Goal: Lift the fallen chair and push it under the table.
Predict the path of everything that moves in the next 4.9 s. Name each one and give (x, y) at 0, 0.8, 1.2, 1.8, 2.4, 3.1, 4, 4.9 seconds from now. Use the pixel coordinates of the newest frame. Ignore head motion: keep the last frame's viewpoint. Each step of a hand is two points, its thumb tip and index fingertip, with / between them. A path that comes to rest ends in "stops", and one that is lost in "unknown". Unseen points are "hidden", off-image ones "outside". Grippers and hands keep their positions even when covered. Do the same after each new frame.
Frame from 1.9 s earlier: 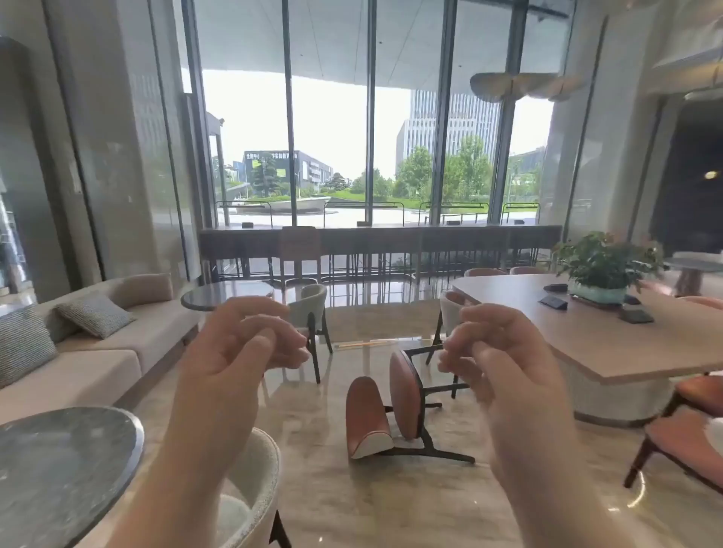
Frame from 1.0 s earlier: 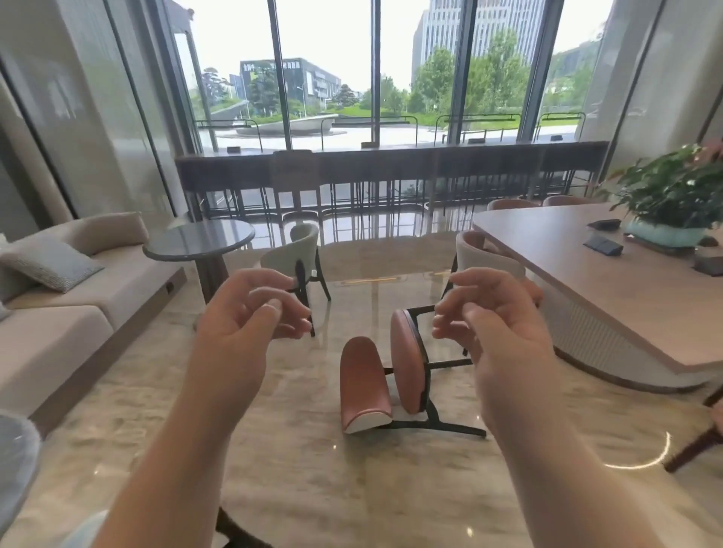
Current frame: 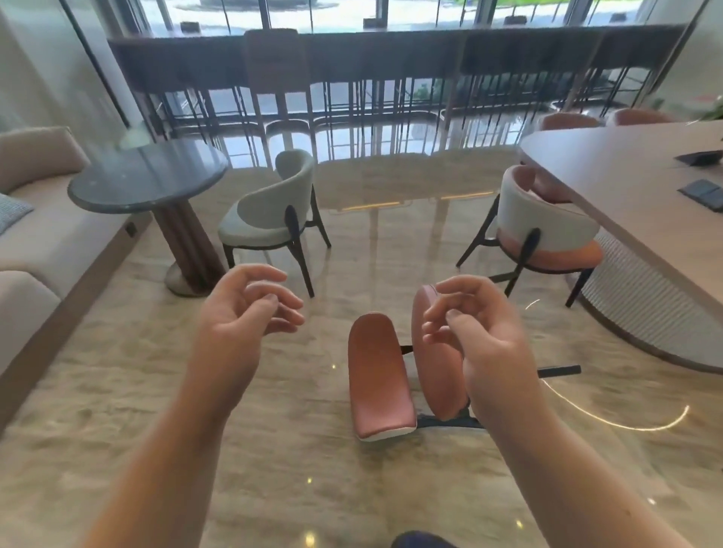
coral chair with curved backrest: (432, 367) (432, 367) (432, 367) (432, 367) (432, 367) (432, 367) (390, 382) (390, 378)
left hand: (267, 299)/(284, 282) (358, 170)/(370, 161) (384, 154)/(394, 148) (381, 199)/(390, 197) (382, 286)/(387, 287) (347, 370)/(349, 374) (350, 370)/(354, 373) (350, 366)/(354, 366)
right hand: (452, 315)/(437, 293) (441, 194)/(435, 180) (431, 185)/(431, 171) (384, 231)/(392, 221) (381, 328)/(387, 313) (349, 405)/(353, 397) (355, 411)/(355, 418) (356, 409)/(361, 412)

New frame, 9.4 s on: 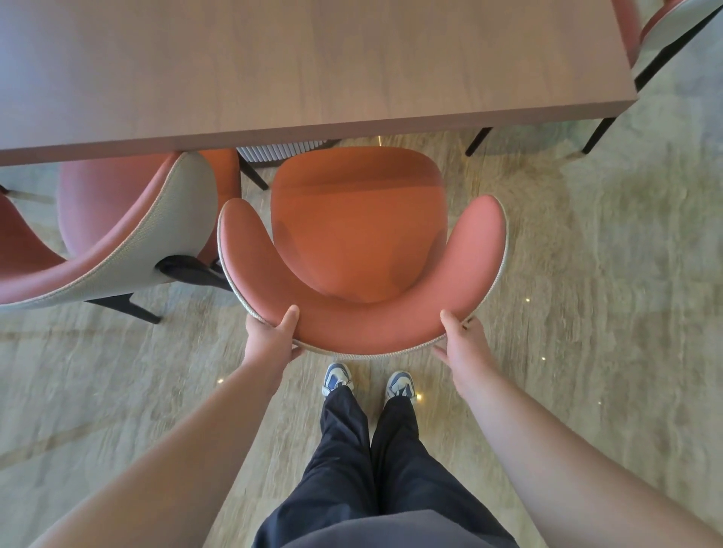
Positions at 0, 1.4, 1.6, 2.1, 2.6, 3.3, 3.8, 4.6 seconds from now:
coral chair with curved backrest: (361, 262) (354, 257) (353, 256) (344, 259) (360, 253) (365, 252) (364, 251) (364, 206)
left hand: (293, 306)/(274, 313) (267, 281)/(232, 251) (267, 280)/(233, 252) (240, 287)/(229, 264) (251, 275)/(250, 278) (263, 239)/(239, 248) (248, 242)/(238, 241) (250, 190)/(245, 191)
right hand: (441, 312)/(451, 314) (458, 292)/(486, 258) (450, 288)/(485, 257) (462, 292)/(485, 263) (480, 272)/(511, 264) (462, 240)/(484, 246) (476, 244)/(489, 246) (478, 178)/(487, 177)

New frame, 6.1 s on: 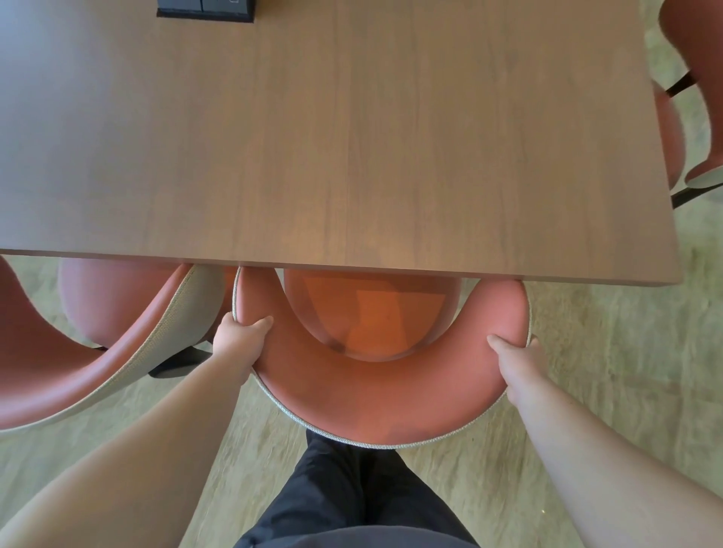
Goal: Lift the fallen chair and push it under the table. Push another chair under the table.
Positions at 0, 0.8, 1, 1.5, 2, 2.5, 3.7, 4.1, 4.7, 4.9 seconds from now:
coral chair with curved backrest: (376, 345) (366, 346) (366, 348) (362, 338) (365, 330) stops
left hand: (269, 316)/(251, 318) (254, 321)/(245, 320) (257, 317)/(245, 319) (235, 309)/(236, 287) (239, 320)/(265, 309) (432, 292)/(492, 287) outside outside outside outside
right hand: (489, 333)/(517, 335) (487, 337)/(499, 338) (486, 335)/(501, 338) (502, 350)/(520, 324) (494, 376)/(484, 339) outside outside outside outside outside

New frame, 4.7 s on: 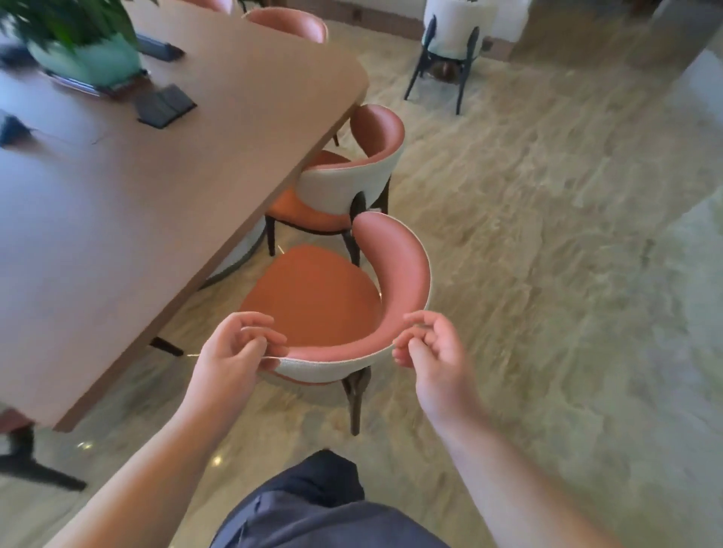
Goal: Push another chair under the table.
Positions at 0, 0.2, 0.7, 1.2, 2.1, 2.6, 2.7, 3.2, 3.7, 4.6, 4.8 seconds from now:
coral chair with curved backrest: (339, 311) (339, 311) (339, 311) (339, 311) (351, 313) (346, 314) (342, 313) (318, 307) (301, 306) (302, 313) (301, 314)
left hand: (254, 341)/(271, 325) (261, 331)/(273, 313) (274, 300)/(278, 282) (331, 295)/(322, 288) (318, 340)/(313, 364) (302, 346)/(294, 354) (292, 343)/(285, 351) (255, 325)/(249, 333) (221, 315)/(216, 322) (215, 309)/(211, 321) (215, 304)/(209, 320)
right hand: (416, 340)/(403, 322) (393, 296)/(379, 281) (369, 236)/(356, 227) (385, 204)/(373, 204) (376, 234)/(385, 229) (375, 226)/(374, 221) (369, 223)/(367, 219) (340, 210)/(340, 208) (313, 203)/(314, 202) (303, 201)/(307, 200) (298, 199)/(309, 199)

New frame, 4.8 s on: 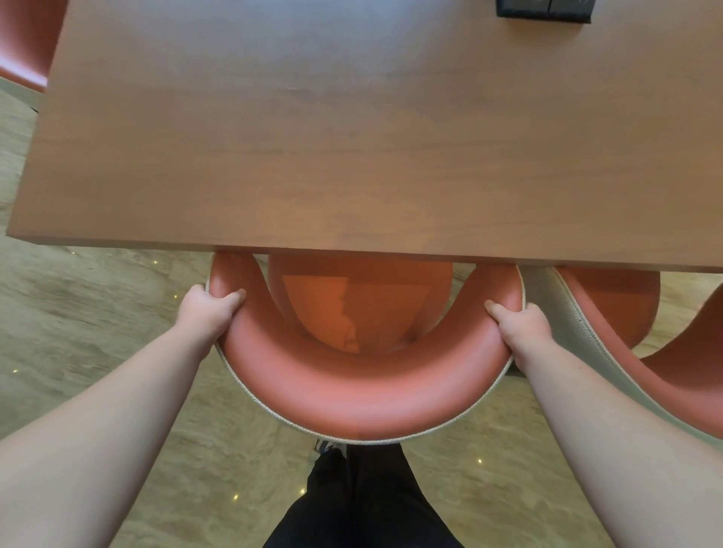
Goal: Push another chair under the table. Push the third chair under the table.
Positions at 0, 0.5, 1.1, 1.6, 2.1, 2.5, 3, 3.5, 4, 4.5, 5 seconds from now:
coral chair with curved backrest: (363, 339) (360, 335) (345, 281) (345, 281) (345, 281) (345, 281) (345, 281) (345, 281) (345, 281) hidden hidden
left hand: (242, 289)/(221, 294) (243, 315)/(218, 324) (238, 359)/(217, 327) (256, 433)/(293, 412) outside outside unknown
right hand: (485, 299)/(502, 308) (480, 334)/(511, 339) (499, 379)/(515, 362) (716, 532)/(706, 515) outside outside unknown

